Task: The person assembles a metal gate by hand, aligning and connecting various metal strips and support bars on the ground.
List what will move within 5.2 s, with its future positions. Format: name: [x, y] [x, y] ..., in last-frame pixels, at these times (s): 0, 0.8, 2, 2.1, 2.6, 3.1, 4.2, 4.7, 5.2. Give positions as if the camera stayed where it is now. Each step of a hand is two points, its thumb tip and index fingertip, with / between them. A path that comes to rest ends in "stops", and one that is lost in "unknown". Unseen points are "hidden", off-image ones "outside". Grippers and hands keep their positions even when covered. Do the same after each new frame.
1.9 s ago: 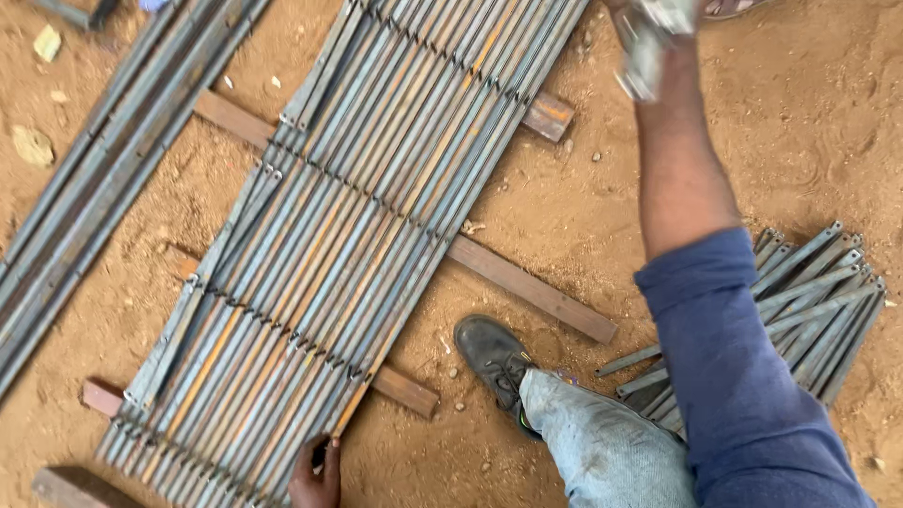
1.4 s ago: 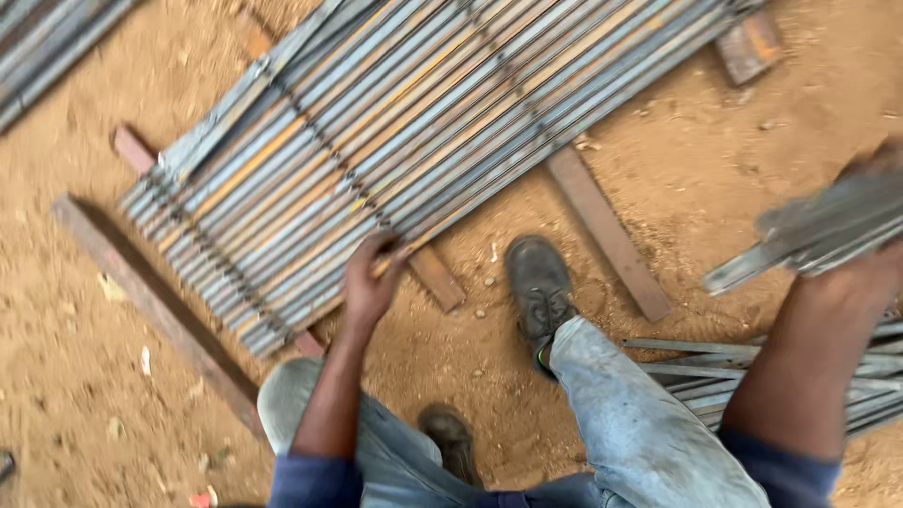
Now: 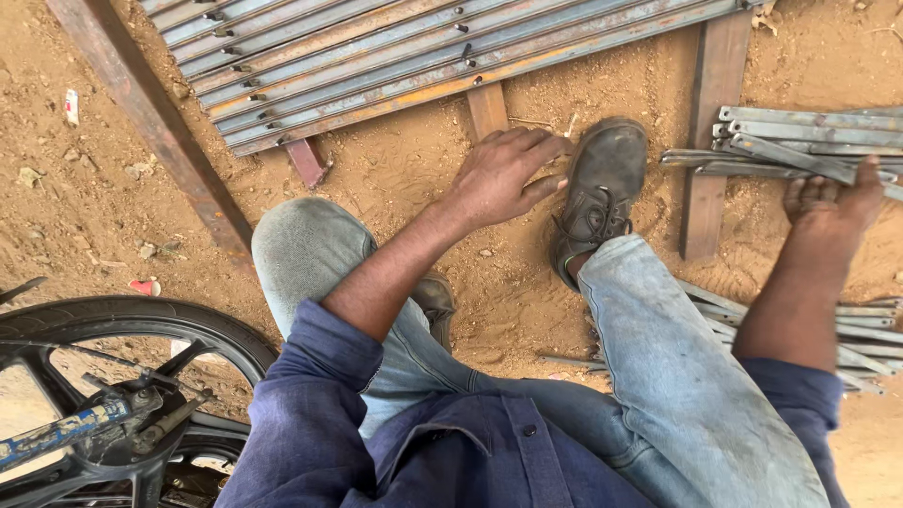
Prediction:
riveted crossed metal strips: [847, 172] [625, 121] [509, 99] [498, 100] [494, 55] [492, 58] [494, 59] [494, 53] [484, 60]
left hand: [569, 185]/[570, 148] [555, 106]/[602, 75] [470, 114]/[462, 105] [466, 113]/[461, 103] [458, 80]/[466, 57] [455, 81]/[466, 58] [492, 77]/[482, 48] [454, 72]/[462, 12] [469, 74]/[472, 42]
right hand: [867, 173]/[832, 168] [651, 156]/[645, 87] [588, 106]/[570, 88] [582, 95]/[555, 93] [587, 55]/[557, 64] [582, 59]/[552, 68] [604, 49]/[581, 50] [607, 80]/[598, 77] [655, 32]/[623, 35]

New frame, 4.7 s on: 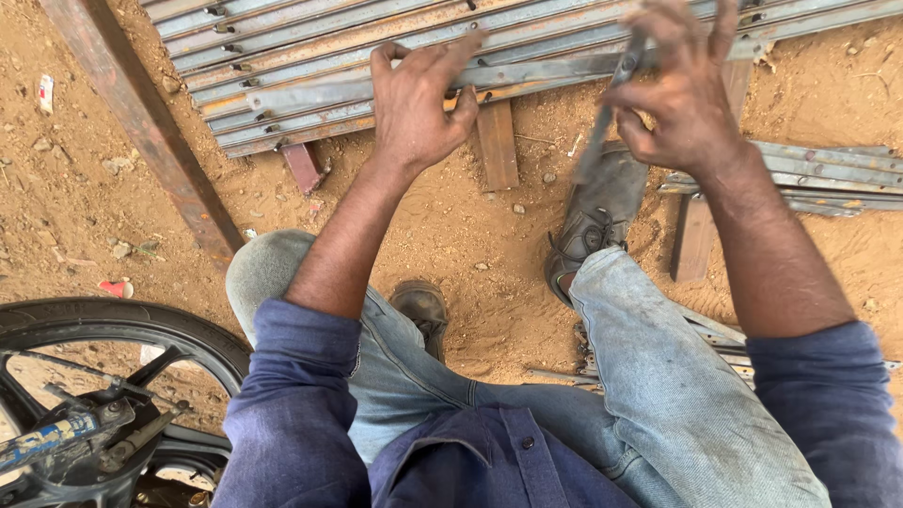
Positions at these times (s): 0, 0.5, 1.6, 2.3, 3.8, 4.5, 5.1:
riveted crossed metal strips: [511, 75] [501, 80] [491, 86] [497, 84] [494, 94] stops
riveted crossed metal strips: hidden hidden hidden hidden [794, 147] [551, 111] [534, 147]
left hand: [464, 89]/[477, 29] [481, 92]/[487, 61] [469, 99]/[469, 84] [466, 102]/[466, 86] [573, 165]/[597, 145] [399, 135]/[398, 106] [382, 185]/[379, 172]
right hand: [615, 105]/[608, 102] [665, 63]/[634, 63] [579, 91]/[539, 97] [587, 92]/[545, 100] [809, 157]/[788, 135] [603, 125]/[599, 102] [577, 149]/[575, 139]

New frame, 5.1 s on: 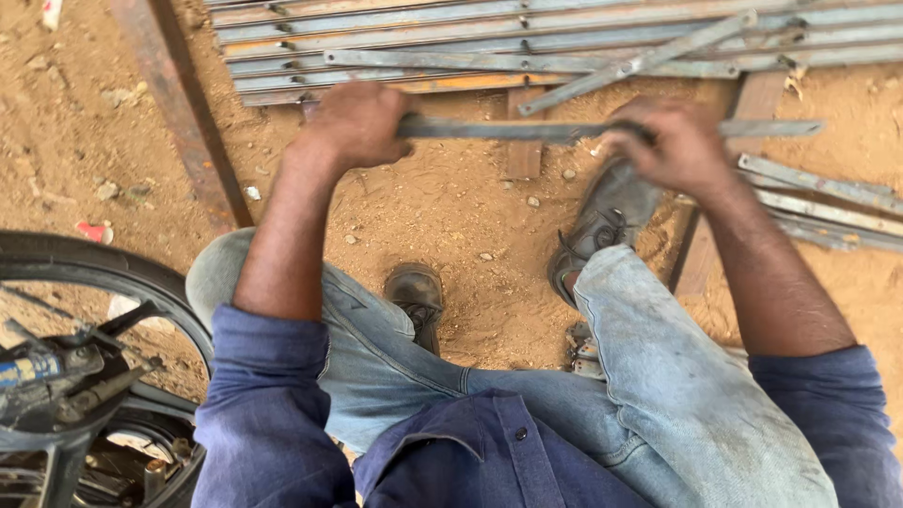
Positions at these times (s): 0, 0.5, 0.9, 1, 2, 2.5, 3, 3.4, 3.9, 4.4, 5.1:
riveted crossed metal strips: [564, 131] [544, 146] [550, 121] [552, 120] [533, 61] [535, 56] [534, 60] [538, 56] [540, 57] [538, 71] [536, 61]
left hand: [404, 150]/[402, 137] [407, 161]/[410, 140] [418, 132]/[436, 98] [429, 131]/[451, 94] [474, 77]/[460, 43] [472, 79]/[457, 48] [471, 89]/[453, 64] [474, 87]/[455, 67] [476, 91]/[460, 74] [473, 99]/[457, 76] [472, 97]/[453, 73]
right hand: [606, 140]/[605, 131] [587, 166]/[586, 142] [593, 137]/[593, 121] [588, 134]/[589, 116] [571, 65]/[570, 52] [571, 68]/[571, 50] [560, 72]/[561, 55] [564, 64]/[562, 48] [565, 68]/[564, 52] [560, 82]/[557, 62] [559, 68]/[556, 53]

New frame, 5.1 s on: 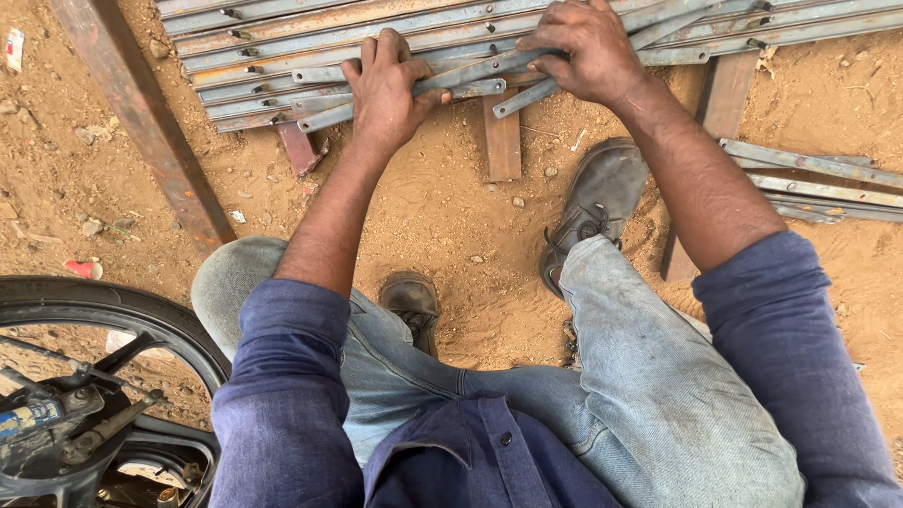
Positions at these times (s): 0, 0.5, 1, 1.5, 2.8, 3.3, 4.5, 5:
riveted crossed metal strips: [494, 62] [494, 62] [494, 62] [494, 62] [494, 62] [494, 62] [514, 68] [504, 68]
left hand: [447, 102]/[426, 79] [446, 98]/[427, 74] [478, 53]/[498, 34] [497, 65]/[504, 58] [483, 93]/[482, 95] [478, 94]/[482, 93] [329, 122]/[333, 83] [346, 131]/[332, 83]
right hand: [532, 66]/[528, 51] [534, 71]/[528, 52] [538, 82]/[532, 62] [535, 78]/[528, 62] [535, 81]/[542, 77] [533, 78]/[543, 77] unknown

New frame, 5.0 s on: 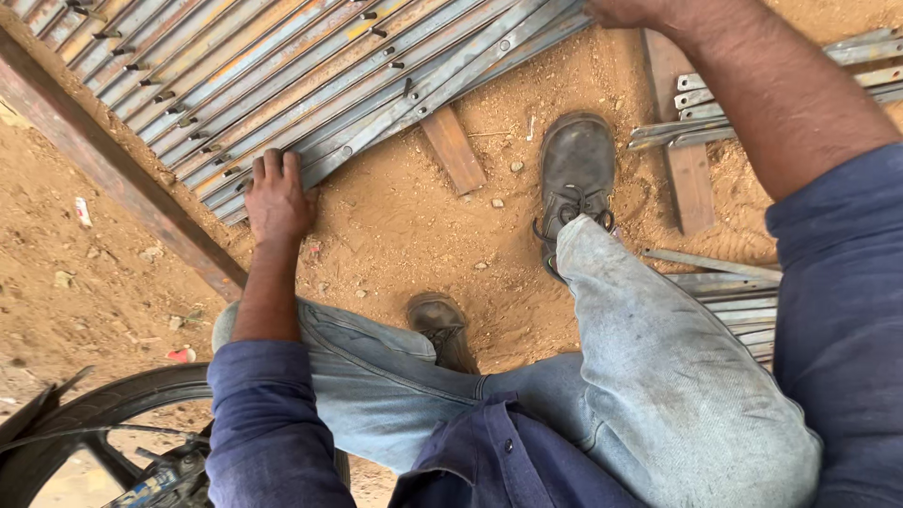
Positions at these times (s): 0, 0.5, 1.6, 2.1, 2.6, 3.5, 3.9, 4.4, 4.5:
bundle of flat metal strips: [854, 82] [854, 82] outside outside outside outside outside outside outside
left hand: [318, 194]/[291, 160] [310, 185]/[285, 148] outside/[327, 460] outside unknown

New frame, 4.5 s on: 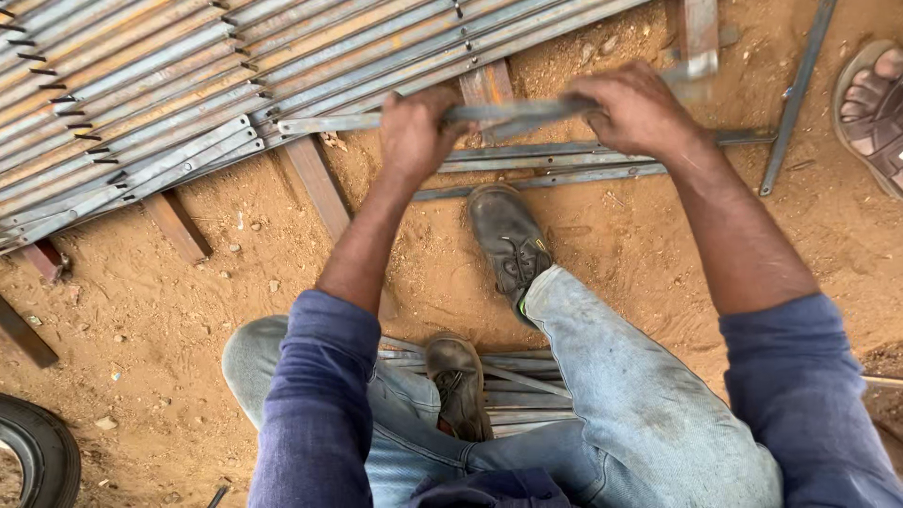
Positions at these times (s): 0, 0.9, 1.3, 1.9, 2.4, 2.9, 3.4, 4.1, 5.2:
riveted crossed metal strips: [499, 111] [468, 58] [474, 55] [480, 49] [481, 52] [490, 42] [503, 56] [481, 75] [477, 49]
left hand: [473, 119]/[462, 111] [456, 73]/[434, 60] [458, 69]/[444, 60] [457, 62]/[441, 55] [455, 59]/[439, 40] [456, 50]/[444, 49] [465, 63]/[451, 54] [442, 110]/[434, 99] [453, 55]/[435, 52]
right hand: [590, 125]/[566, 97] [556, 63]/[545, 40] [553, 55]/[533, 32] [550, 50]/[533, 25] [552, 61]/[541, 38] [557, 45]/[546, 30] [565, 75]/[546, 38] [540, 92]/[490, 60] [558, 53]/[513, 59]

